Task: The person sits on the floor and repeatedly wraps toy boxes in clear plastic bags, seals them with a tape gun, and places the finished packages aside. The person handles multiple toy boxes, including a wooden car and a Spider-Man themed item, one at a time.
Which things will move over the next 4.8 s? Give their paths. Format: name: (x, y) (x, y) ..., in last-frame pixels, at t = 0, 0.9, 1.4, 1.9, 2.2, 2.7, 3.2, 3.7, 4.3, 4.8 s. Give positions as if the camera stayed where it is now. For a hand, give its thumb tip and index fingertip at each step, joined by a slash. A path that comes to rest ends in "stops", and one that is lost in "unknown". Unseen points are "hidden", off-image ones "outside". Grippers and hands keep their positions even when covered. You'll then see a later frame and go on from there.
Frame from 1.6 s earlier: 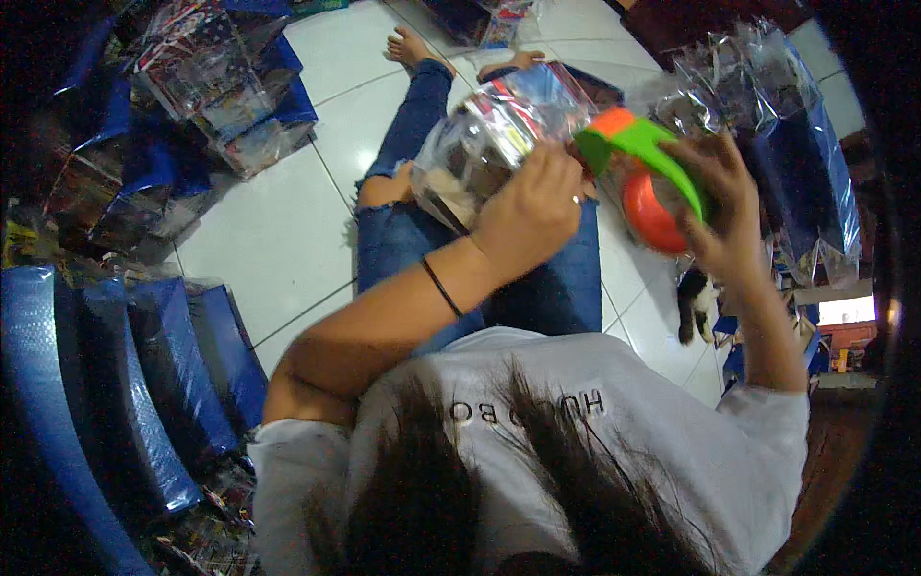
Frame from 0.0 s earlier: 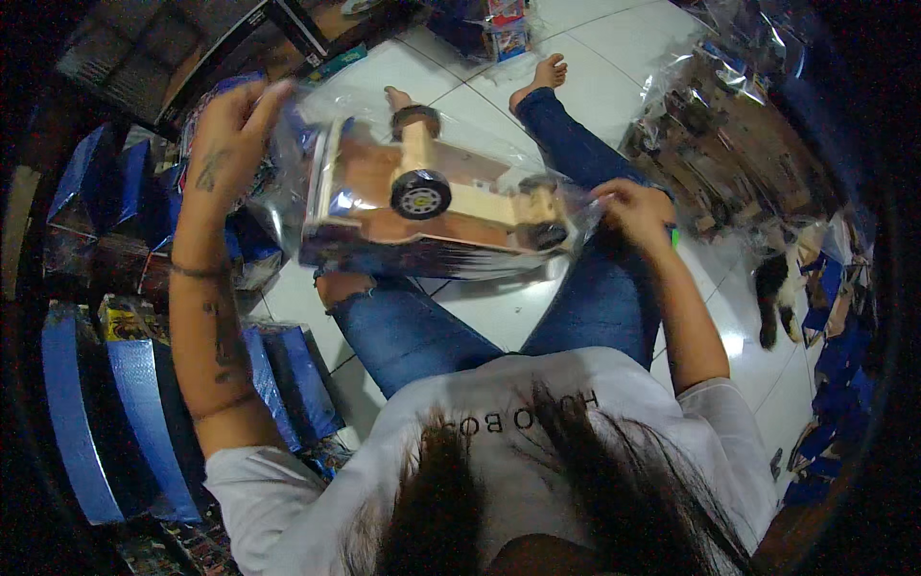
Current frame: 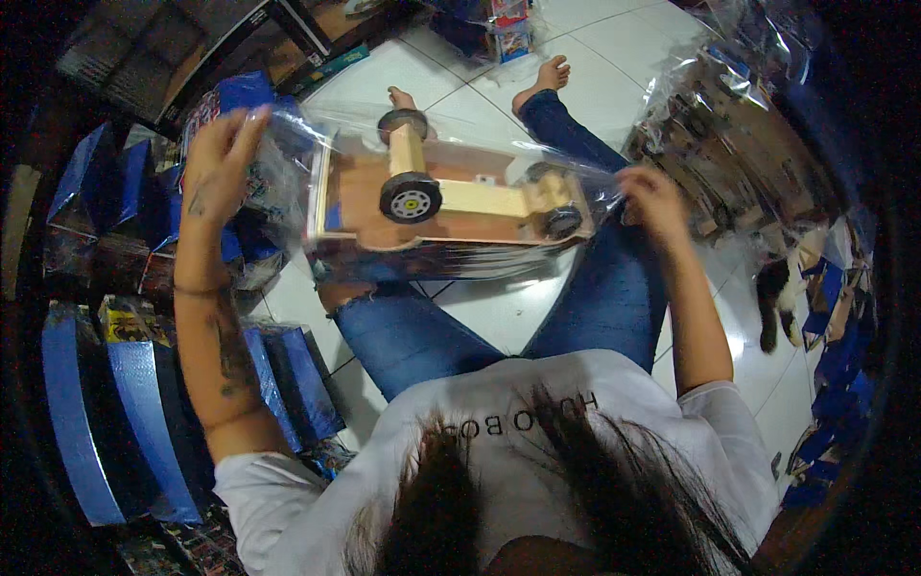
wooden toy truck in clear plastic bag: (446, 199) (483, 219) (492, 224) (493, 218) (490, 219) (491, 219) (492, 214) (509, 212) (536, 203) (534, 229)
green and orange tape dispenser: (675, 238) hidden hidden (711, 209) (488, 129) (487, 143) (542, 287) (674, 246) (638, 241) (638, 241)
left hand: (278, 107)/(275, 133) (501, 209)/(486, 195) (507, 197)/(493, 200) (511, 190)/(493, 197) (511, 188)/(499, 199) (504, 198)/(504, 196) (511, 180)/(498, 185) (520, 163)/(503, 167) (422, 148)/(453, 183) (492, 244)/(471, 209)
right hand: (617, 187)/(612, 175) (524, 195)/(517, 186) (593, 183)/(604, 166) (714, 211)/(712, 203) (504, 101)/(500, 75) (507, 122)/(504, 106) (560, 296)/(562, 265) (672, 245)/(687, 239) (557, 142)/(523, 149) (509, 66)/(509, 50)

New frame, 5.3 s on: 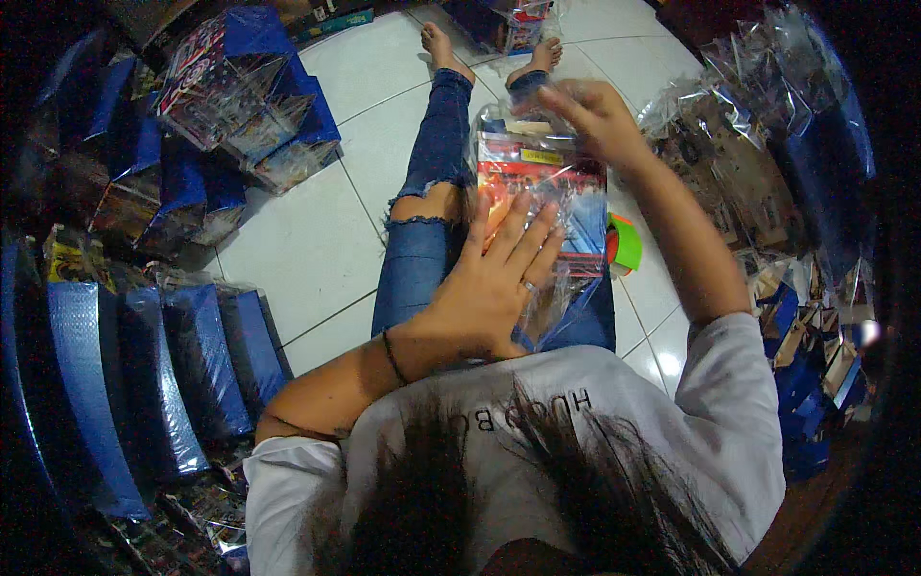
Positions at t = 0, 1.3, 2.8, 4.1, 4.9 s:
wooden toy truck in clear plastic bag: (541, 223) (539, 236) (539, 222) (533, 226) (547, 151)
green and orange tape dispenser: (623, 245) (623, 245) (570, 116) (611, 240) (628, 251)
left hand: (537, 354)/(562, 233) (539, 221)/(535, 111) (538, 318)/(562, 203) (568, 234)/(607, 192) (508, 137)/(474, 100)
right hand: (531, 117)/(518, 113) (538, 132)/(534, 128) (625, 142)/(605, 78) (603, 246)/(605, 223) (628, 92)/(577, 75)

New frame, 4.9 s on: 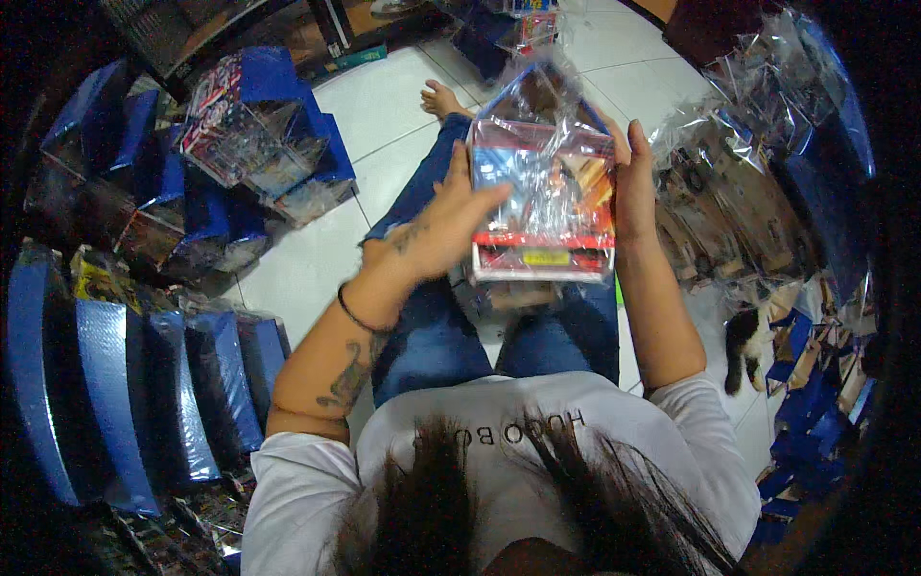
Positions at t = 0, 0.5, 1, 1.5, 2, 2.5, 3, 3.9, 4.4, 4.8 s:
wooden toy truck in clear plastic bag: (543, 194) (532, 237) (533, 251) (532, 243) (548, 271) (532, 245) (522, 247) (547, 266) (469, 198) (458, 215)
green and orange tape dispenser: (619, 292) (619, 292) (628, 273) (631, 265) (405, 263) (661, 236) (623, 275) (645, 296) stops
left hand: (501, 185)/(473, 146) (504, 237)/(440, 162) (529, 323)/(575, 206) (542, 339)/(562, 250) (543, 327)/(560, 256) (533, 333)/(554, 265) (529, 356)/(544, 279) (467, 220)/(481, 208) (532, 287)/(561, 248) (465, 296)/(439, 222)
right hand: (621, 129)/(572, 115) (556, 97)/(565, 50) (546, 322)/(551, 232) (625, 268)/(642, 252) (470, 244)/(437, 195) (708, 269)/(668, 232) (634, 293)/(630, 274) (597, 192)/(545, 201) (489, 134)/(471, 143) (462, 185)/(442, 157)

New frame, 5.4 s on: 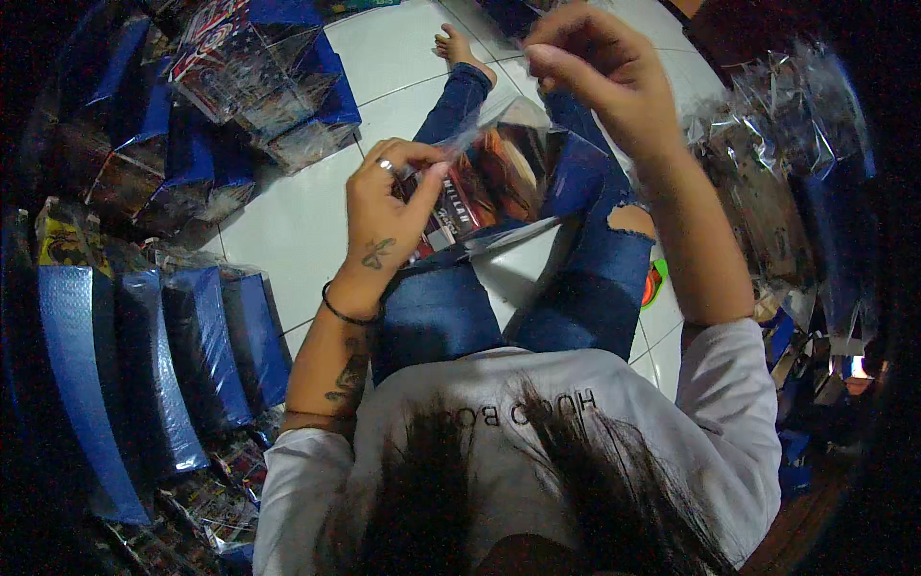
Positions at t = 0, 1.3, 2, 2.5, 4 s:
wooden toy truck in clear plastic bag: (497, 187) (483, 172) (467, 186) stops
left hand: (437, 177)/(431, 162) (463, 121)/(455, 117) (464, 125)/(461, 114) (477, 112)/(477, 122) (464, 136)/(456, 133)
right hand: (525, 103)/(517, 66) (497, 109)/(508, 97) (501, 118)/(500, 99) (504, 127)/(496, 106) (516, 111)/(515, 93)

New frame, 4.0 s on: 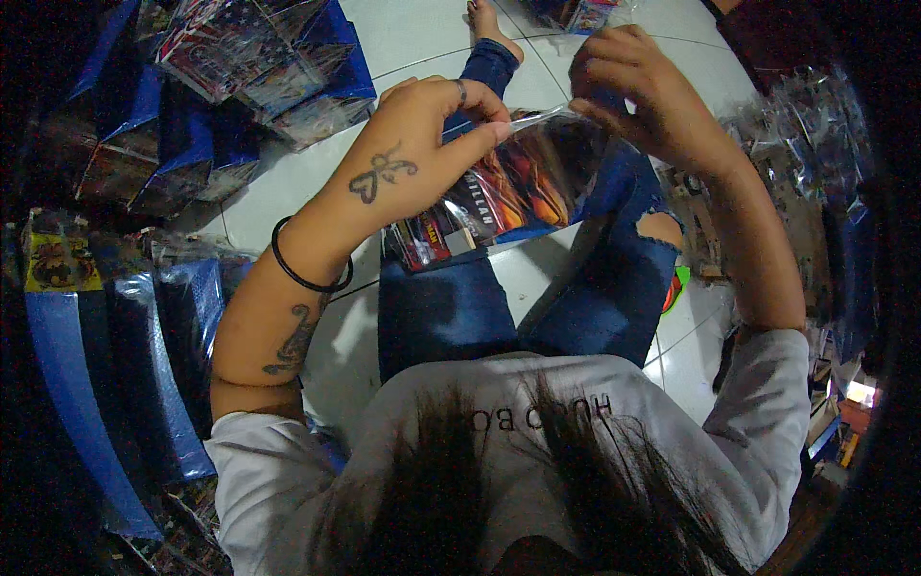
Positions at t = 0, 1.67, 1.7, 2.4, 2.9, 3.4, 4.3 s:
wooden toy truck in clear plastic bag: (497, 194) (500, 202) (501, 200) (515, 193) (499, 191) (498, 201) (489, 198)
left hand: (503, 135)/(491, 129) (476, 159)/(468, 141) (487, 159)/(481, 143) (503, 167)/(494, 158) (453, 181)/(436, 169) (505, 146)/(503, 152) (442, 192)/(429, 185)
right hand: (566, 112)/(568, 91) (556, 157)/(539, 129) (555, 156)/(540, 129) (571, 147)/(559, 128) (555, 163)/(539, 139) (548, 160)/(529, 137) (549, 172)/(540, 153)

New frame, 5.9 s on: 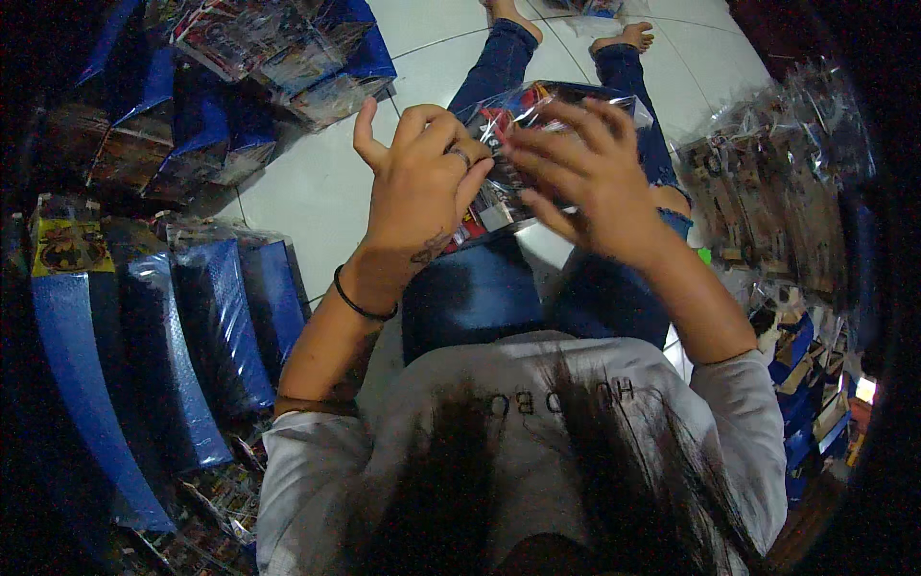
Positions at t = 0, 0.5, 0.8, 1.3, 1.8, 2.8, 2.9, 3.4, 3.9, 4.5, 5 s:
wooden toy truck in clear plastic bag: (511, 166) (515, 157) (538, 157) (545, 167) (538, 186) (538, 182) (537, 186) (531, 169) (524, 134) outside outside
green and orange tape dispenser: (704, 256) (704, 256) (704, 256) (687, 269) (708, 133) (605, 343) (580, 316) (710, 243) hidden hidden hidden
left hand: (482, 167)/(475, 159) (467, 184)/(460, 164) (492, 159)/(493, 142) (519, 252)/(525, 174) (533, 265)/(532, 204) (529, 243)/(520, 192) (530, 241)/(520, 191) (503, 254)/(539, 224) (487, 195)/(406, 100) unknown
right hand: (539, 188)/(526, 150) (521, 203)/(504, 160) (512, 220)/(504, 168) (680, 258)/(699, 260) (730, 160)/(738, 128) (616, 363)/(630, 303) (586, 346)/(594, 296) (703, 259)/(716, 245) (628, 132)/(643, 91) outside outside

